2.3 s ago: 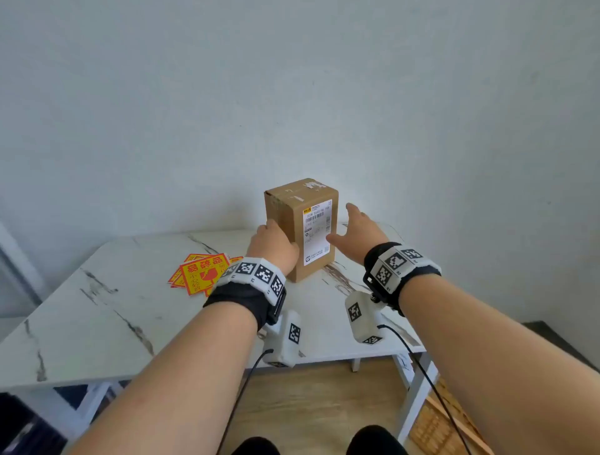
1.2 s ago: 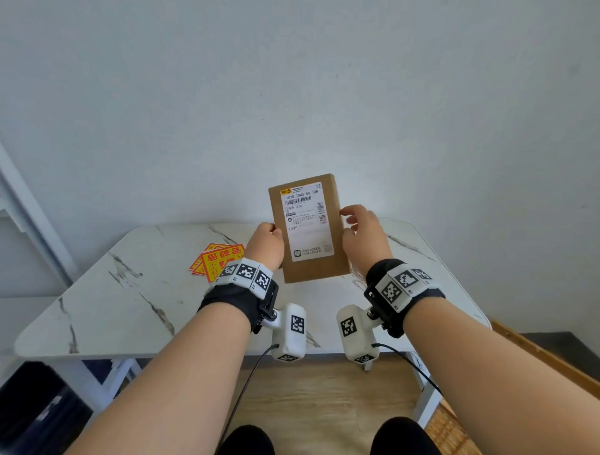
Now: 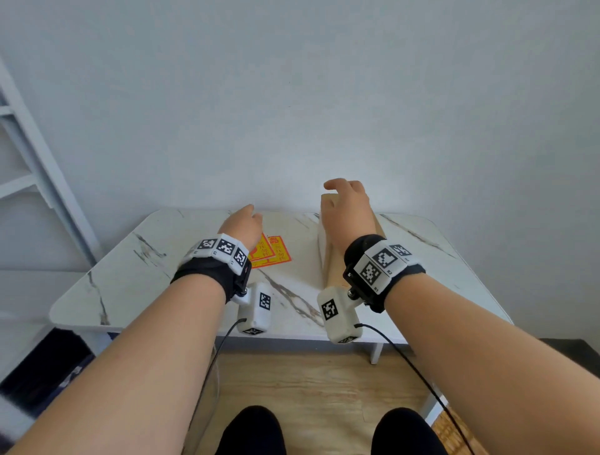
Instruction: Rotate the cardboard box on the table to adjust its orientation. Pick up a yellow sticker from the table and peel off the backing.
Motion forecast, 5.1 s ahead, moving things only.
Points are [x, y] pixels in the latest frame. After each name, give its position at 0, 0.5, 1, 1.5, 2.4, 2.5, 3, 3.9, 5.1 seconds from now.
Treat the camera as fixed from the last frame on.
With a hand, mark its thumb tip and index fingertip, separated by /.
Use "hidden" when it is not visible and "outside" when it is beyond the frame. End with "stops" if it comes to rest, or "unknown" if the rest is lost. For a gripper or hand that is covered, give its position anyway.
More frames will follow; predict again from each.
brown cardboard box: [336, 246] [351, 232] stops
yellow and red fragile sticker: [262, 249] [262, 249] [246, 249] [243, 247] [305, 276] [317, 277] [333, 276] [343, 296] [351, 296]
left hand: [255, 220]/[248, 211] [223, 269]/[233, 260] [226, 264]/[234, 259] [222, 240]/[216, 224] [278, 250]/[278, 250] [287, 253]/[286, 252] [309, 258]/[308, 256] [325, 292]/[323, 293] [322, 292]/[323, 293]
right hand: [333, 199]/[326, 184] [274, 250]/[274, 253] [273, 253]/[272, 253] [272, 247]/[264, 253] [334, 247]/[327, 242] [341, 245]/[341, 241] [355, 249]/[350, 232] [342, 294]/[339, 294] [350, 293]/[343, 293]

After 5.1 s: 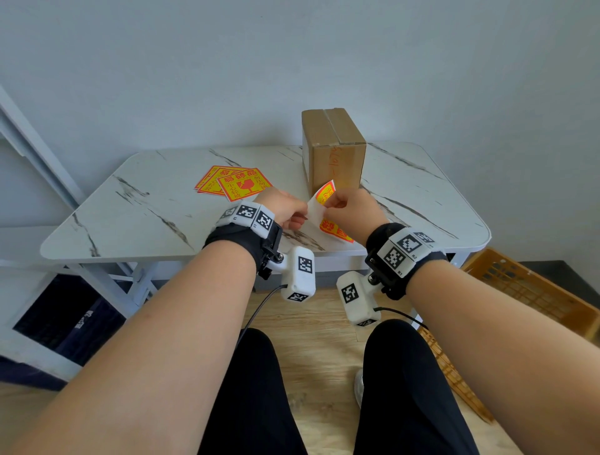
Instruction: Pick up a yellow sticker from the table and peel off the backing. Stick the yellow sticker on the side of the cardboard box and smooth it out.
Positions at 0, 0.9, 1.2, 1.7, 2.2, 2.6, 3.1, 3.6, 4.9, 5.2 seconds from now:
yellow and red fragile sticker: [332, 214] [310, 184] [302, 173] [314, 173] [323, 147] [330, 142] [346, 104] [351, 112] [345, 98] [340, 109]
white sticker backing paper: [315, 213] [275, 200] [266, 210] hidden hidden hidden hidden hidden hidden hidden
left hand: [304, 213]/[305, 213] [246, 209]/[244, 213] [232, 218]/[230, 220] [234, 187]/[248, 172] [290, 140]/[288, 141] [303, 139]/[305, 146] [314, 105]/[319, 113] [318, 137]/[311, 128] [323, 116]/[314, 114] [322, 122]/[315, 124]
right hand: [331, 212]/[325, 213] [335, 176]/[320, 174] [332, 171]/[310, 156] [336, 146]/[323, 139] [369, 131]/[350, 118] [373, 132]/[374, 98] [375, 115]/[383, 99] [371, 124]/[381, 109] [371, 108]/[374, 105] [366, 117]/[365, 115]

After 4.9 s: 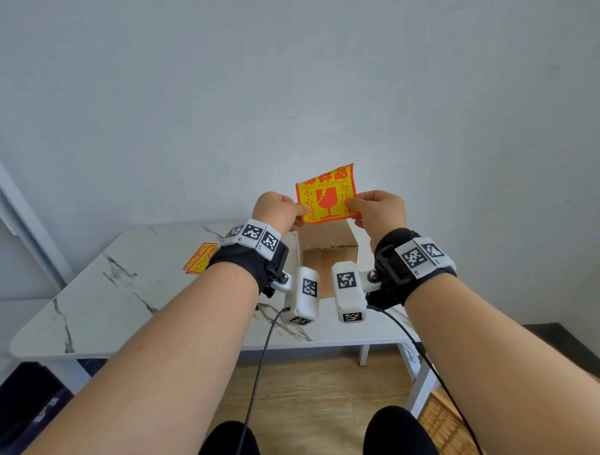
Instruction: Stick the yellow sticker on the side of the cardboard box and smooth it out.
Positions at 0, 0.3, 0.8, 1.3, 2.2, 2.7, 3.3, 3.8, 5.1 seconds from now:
yellow and red fragile sticker: [326, 195] [322, 204] [322, 216] stops
left hand: [307, 210]/[299, 208] [307, 214]/[300, 217] [313, 219]/[302, 221] [308, 221]/[298, 213] [308, 219]/[309, 221] [302, 226]/[306, 220] [306, 224]/[292, 216] [316, 223]/[317, 211] [304, 219]/[298, 203]
right hand: [350, 203]/[352, 202] [347, 209]/[346, 210] [343, 222]/[344, 217] [347, 221]/[348, 211] [347, 224]/[331, 216] [342, 221]/[323, 216] [335, 215]/[334, 210] [334, 219]/[332, 213] [338, 219]/[340, 224]

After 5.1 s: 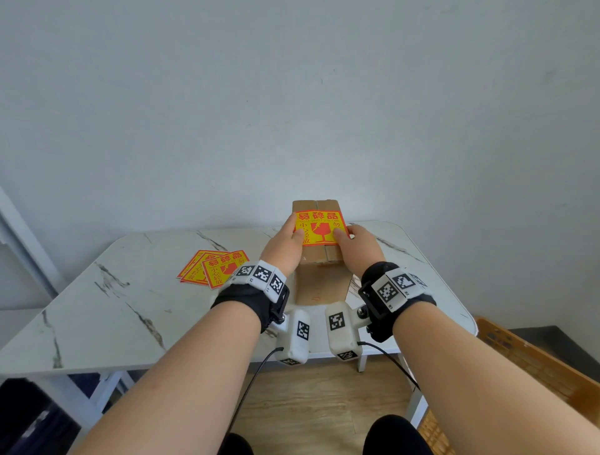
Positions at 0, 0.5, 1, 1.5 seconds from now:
brown cardboard box: [321, 250] [316, 238] [318, 235] [318, 232]
yellow and red fragile sticker: [320, 228] [325, 239] [330, 251] [335, 243]
left hand: [301, 227]/[295, 210] [315, 222]/[275, 189] [321, 238]/[303, 203] [305, 204]/[306, 197]
right hand: [335, 227]/[338, 232] [333, 244]/[340, 230] [336, 244]/[343, 228] [325, 247]/[345, 221]

